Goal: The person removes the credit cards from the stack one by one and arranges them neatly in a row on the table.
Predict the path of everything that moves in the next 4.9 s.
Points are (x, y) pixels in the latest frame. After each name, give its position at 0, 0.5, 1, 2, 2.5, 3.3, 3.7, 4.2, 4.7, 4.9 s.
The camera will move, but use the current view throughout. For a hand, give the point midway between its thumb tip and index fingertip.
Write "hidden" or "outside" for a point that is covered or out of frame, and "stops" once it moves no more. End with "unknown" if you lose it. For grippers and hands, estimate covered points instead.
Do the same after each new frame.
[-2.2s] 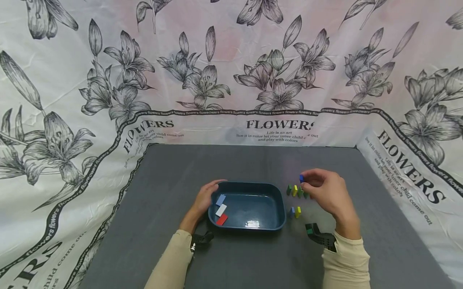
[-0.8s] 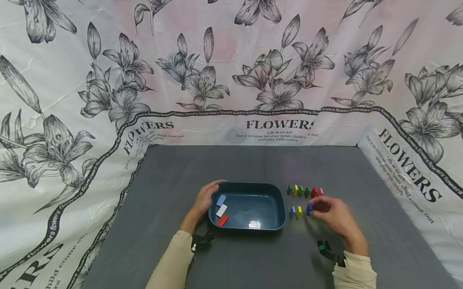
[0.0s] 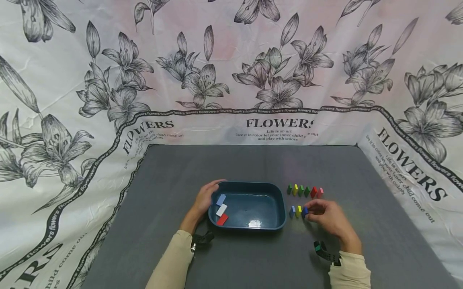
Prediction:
right hand: (308, 212) (308, 211) (324, 208) (308, 190) (287, 185) (257, 190) (245, 196) (235, 204) (230, 209) (230, 210)

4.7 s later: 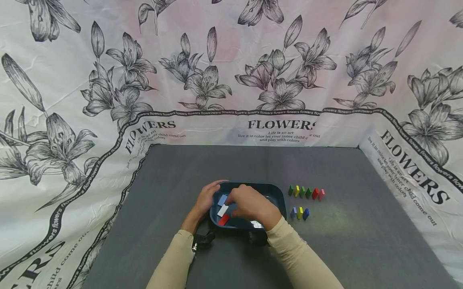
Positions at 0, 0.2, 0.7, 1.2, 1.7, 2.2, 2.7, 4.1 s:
right hand: (232, 210) (232, 211) (231, 215) stops

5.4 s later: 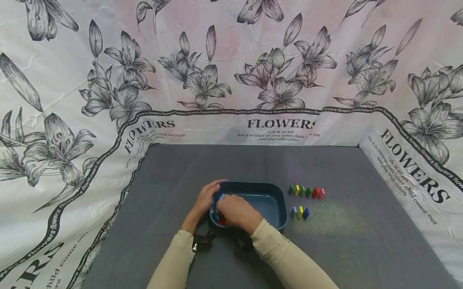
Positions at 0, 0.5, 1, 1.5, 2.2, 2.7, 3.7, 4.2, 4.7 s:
red domino block: (223, 222) (221, 221) (221, 221) (221, 221) (225, 214) (230, 208) (243, 197) (251, 191) (265, 187)
right hand: (229, 219) (228, 217) (227, 217) (228, 217) (230, 212) (235, 208) (248, 198) (257, 194) (270, 190)

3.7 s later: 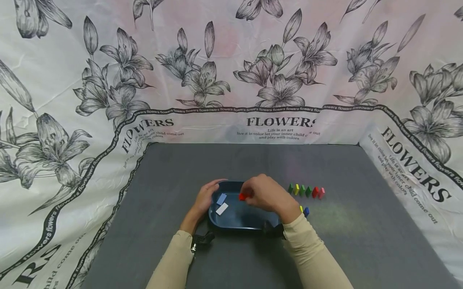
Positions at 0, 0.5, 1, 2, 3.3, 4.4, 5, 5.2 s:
red domino block: (242, 197) (250, 191) (264, 187) (294, 182) (330, 201) (321, 208) (319, 212) (316, 212)
right hand: (248, 198) (257, 193) (270, 189) (296, 187) (331, 204) (323, 210) (321, 213) (319, 214)

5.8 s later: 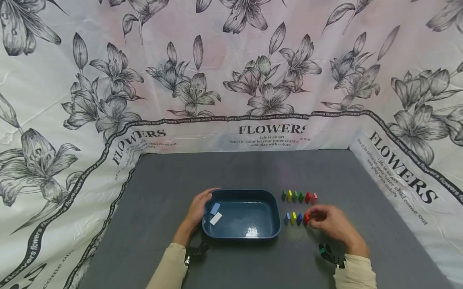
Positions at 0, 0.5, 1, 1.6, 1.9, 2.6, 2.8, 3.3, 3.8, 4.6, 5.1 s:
right hand: (309, 220) (309, 220) (308, 220) (312, 219) (316, 222) (324, 219) (325, 217) (323, 212) (316, 206) (296, 197) (283, 196)

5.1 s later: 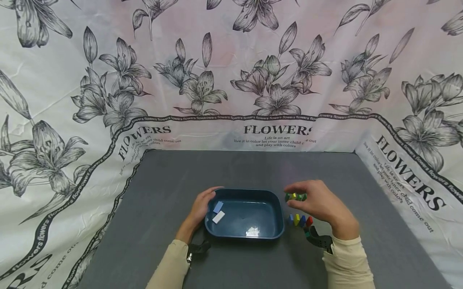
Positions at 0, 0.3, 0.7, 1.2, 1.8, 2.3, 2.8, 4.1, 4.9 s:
right hand: (288, 197) (277, 197) (264, 199) (246, 204) (231, 212) (224, 216) stops

